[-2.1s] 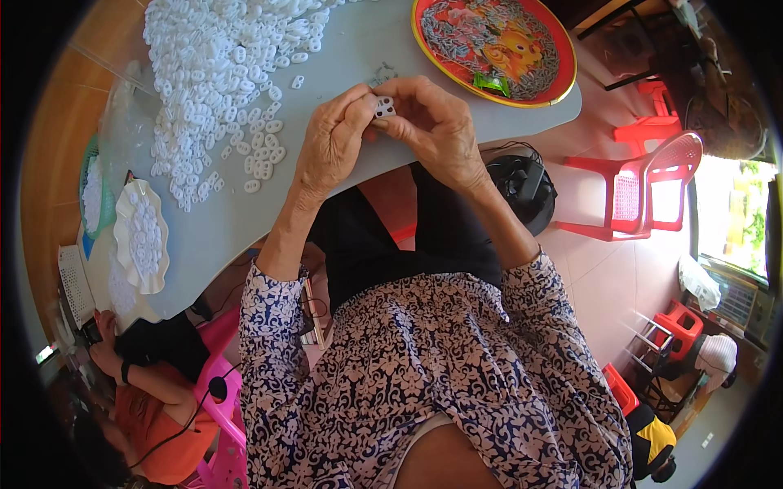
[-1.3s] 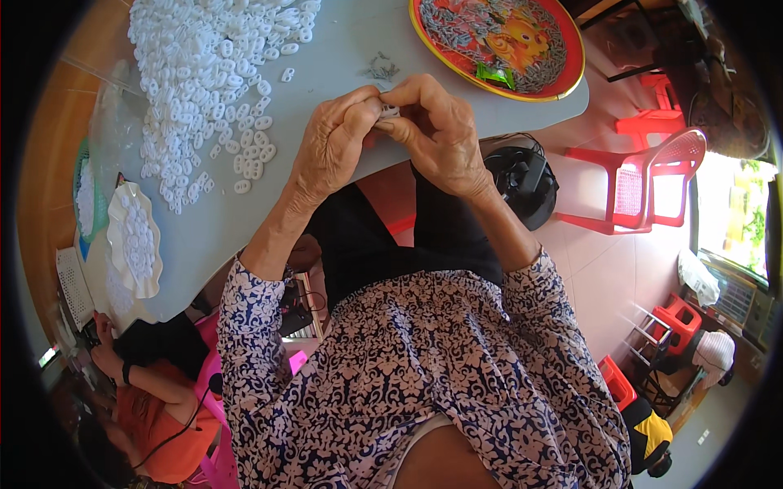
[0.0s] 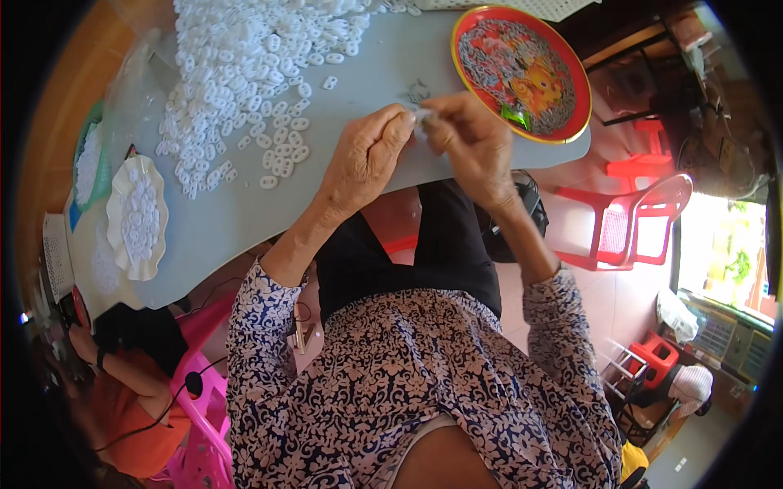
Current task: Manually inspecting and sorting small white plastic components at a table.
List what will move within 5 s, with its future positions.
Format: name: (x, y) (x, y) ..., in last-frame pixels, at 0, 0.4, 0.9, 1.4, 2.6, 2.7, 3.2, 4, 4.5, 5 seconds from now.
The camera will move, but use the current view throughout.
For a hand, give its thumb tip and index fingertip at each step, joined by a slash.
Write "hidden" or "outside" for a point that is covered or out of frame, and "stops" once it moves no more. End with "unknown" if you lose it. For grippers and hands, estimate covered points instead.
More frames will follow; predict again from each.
white oval plastic piece: (330, 82) (330, 82) (349, 93) (367, 104) (377, 117) (381, 115) (349, 112) (335, 108) (365, 110) (392, 123)
left hand: (409, 115)/(400, 134) (379, 130)/(382, 157) (383, 129)/(386, 157) (349, 93)/(369, 116) (369, 114)/(379, 127) (370, 114)/(381, 127) (338, 112)/(351, 118) (327, 110)/(339, 116) (357, 112)/(369, 118) (388, 124)/(392, 132)
right hand: (435, 115)/(431, 105) outside (352, 79)/(350, 78) (380, 105)/(369, 99) (419, 71)/(422, 67) (409, 78)/(413, 75) (406, 81)/(403, 79) (401, 90)/(397, 88) (390, 93)/(381, 88) (406, 114)/(399, 114)

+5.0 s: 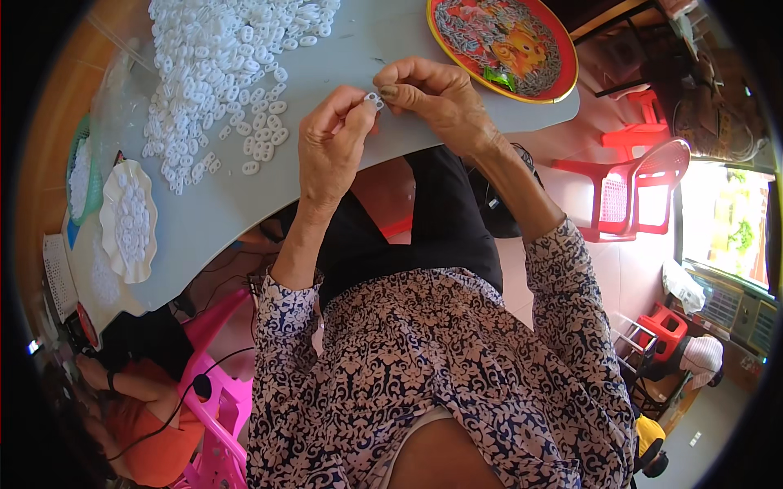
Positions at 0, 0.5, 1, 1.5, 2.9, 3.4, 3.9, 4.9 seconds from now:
left hand: (368, 101)/(374, 110) (366, 97)/(377, 100) (373, 98)/(378, 107) (372, 99)/(379, 107) (373, 103)/(379, 112) (383, 101)/(387, 111) (283, 72)/(278, 71) (324, 59)/(313, 56)
right hand: (386, 89)/(380, 91) (396, 84)/(388, 78) (390, 85)/(384, 76) (388, 85)/(384, 72) (387, 86)/(383, 88) (390, 87)/(392, 94) (393, 95)/(391, 94) (382, 101)/(380, 97)

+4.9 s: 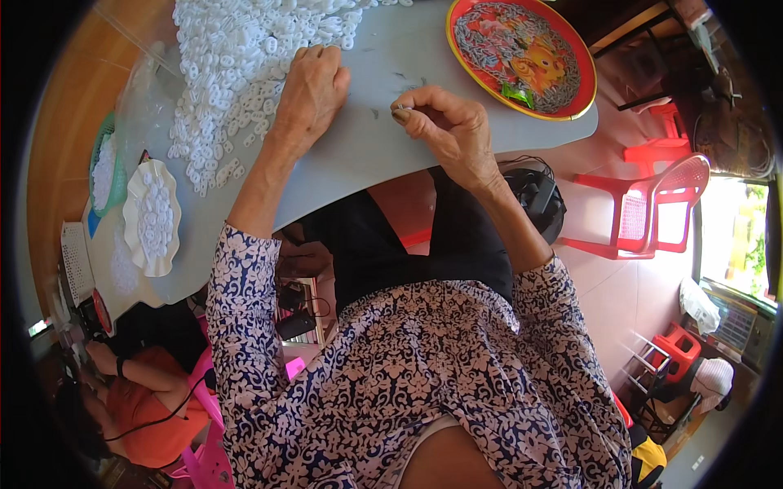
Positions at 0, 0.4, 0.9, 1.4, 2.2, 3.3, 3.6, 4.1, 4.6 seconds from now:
white oval plastic piece: hidden (379, 94) (393, 96) (398, 94) stops
left hand: (346, 71)/(335, 68) (381, 77)/(384, 85) (391, 79)/(389, 84) (403, 84)/(398, 86) (391, 96)/(387, 106) stops
right hand: (400, 115)/(398, 111) (404, 111)/(403, 84) (404, 113)/(404, 85) (405, 111)/(413, 82) (411, 109)/(414, 82) (408, 113)/(412, 87) (396, 124)/(400, 91) (395, 126)/(399, 96) (408, 115)/(414, 91)

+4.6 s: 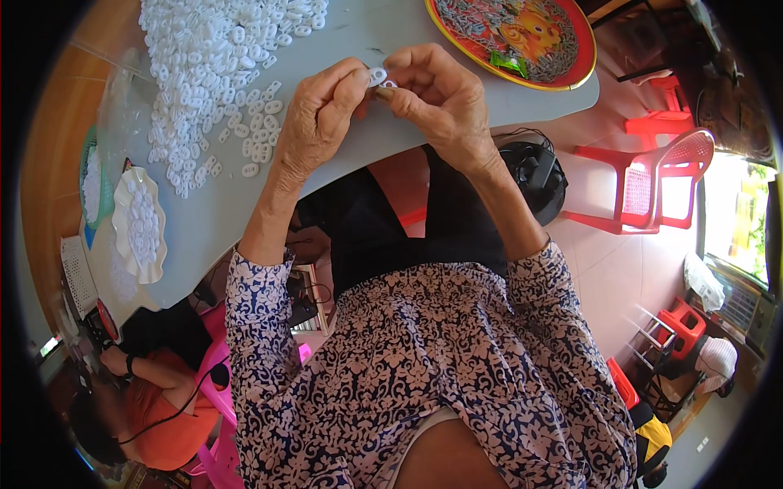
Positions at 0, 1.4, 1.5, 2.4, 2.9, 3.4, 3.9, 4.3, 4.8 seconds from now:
white oval plastic piece: (388, 86) (387, 99) (387, 98) (398, 37) hidden hidden hidden hidden hidden
white oval plastic piece: (376, 76) (389, 93) (388, 92) (398, 31) hidden hidden hidden hidden hidden
left hand: (365, 72)/(359, 87) (374, 83)/(364, 100) (376, 84)/(365, 100) (360, 80)/(359, 96) (348, 101)/(356, 117) (363, 112)/(365, 117) (277, 63)/(273, 62) (283, 70)/(277, 69) (337, 82)/(340, 72)
right hand: (386, 92)/(391, 66) (379, 108)/(392, 88) (379, 109)/(393, 88) (412, 25)/(408, 15) (361, 6)/(360, 1) (354, 19)/(358, 15) (353, 116)/(339, 107) (348, 115)/(344, 104) (361, 80)/(359, 64)

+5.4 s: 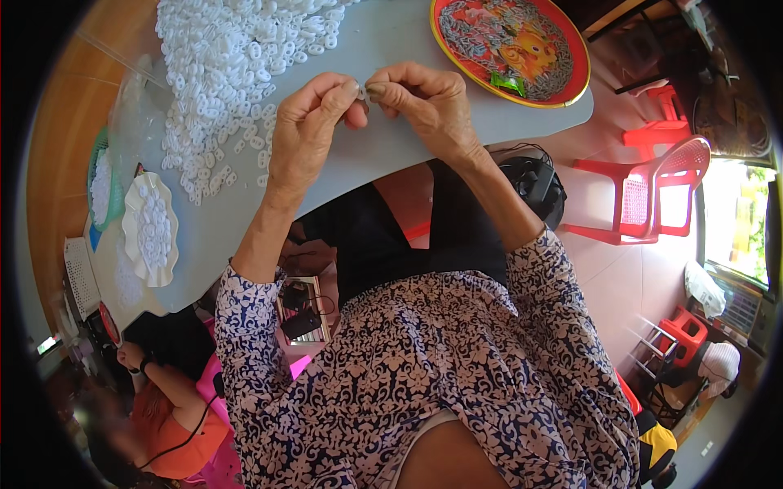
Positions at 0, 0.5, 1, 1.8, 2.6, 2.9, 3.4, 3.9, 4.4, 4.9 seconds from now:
white oval plastic piece: hidden hidden hidden hidden hidden hidden hidden hidden (311, 101) (364, 92)
left hand: (351, 85)/(363, 97) (358, 96)/(363, 104) (358, 98)/(363, 105) (361, 102)/(362, 109) (364, 100)/(365, 102) (370, 100)/(371, 102) (352, 102)/(356, 103) (293, 124)/(289, 112) (311, 113)/(305, 105) (358, 101)/(355, 86)
right hand: (376, 87)/(370, 88) (378, 84)/(373, 64) (377, 83)/(379, 62) (373, 91)/(370, 87) (377, 83)/(375, 89) (374, 85)/(378, 92) (377, 85)/(377, 87) (378, 86)/(376, 88) (375, 90)/(373, 90) (381, 78)/(373, 81)

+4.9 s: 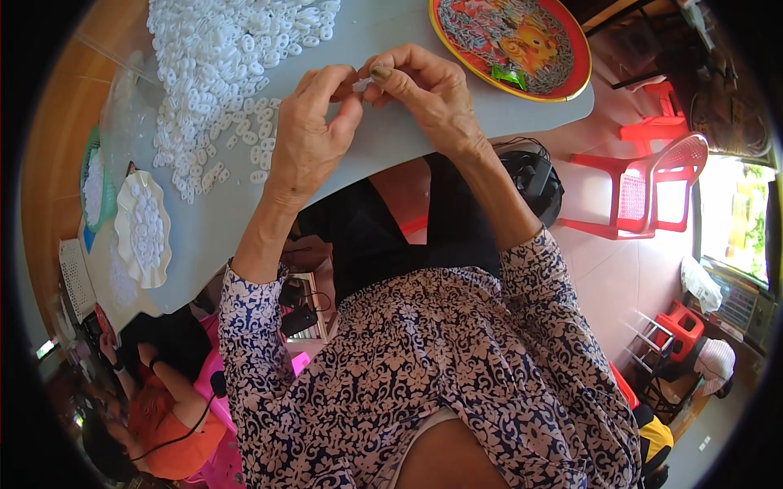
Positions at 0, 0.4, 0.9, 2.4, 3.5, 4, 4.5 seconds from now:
left hand: (355, 93)/(352, 78) (345, 75)/(364, 88) (339, 67)/(356, 81) (344, 67)/(350, 89) (357, 82)/(354, 94) (358, 75)/(359, 92) (243, 58)/(270, 77)
right hand: (379, 70)/(371, 74) (382, 72)/(374, 72) (372, 85)/(368, 65) (372, 85)/(369, 62) (359, 109)/(374, 91) (372, 90)/(368, 78) outside

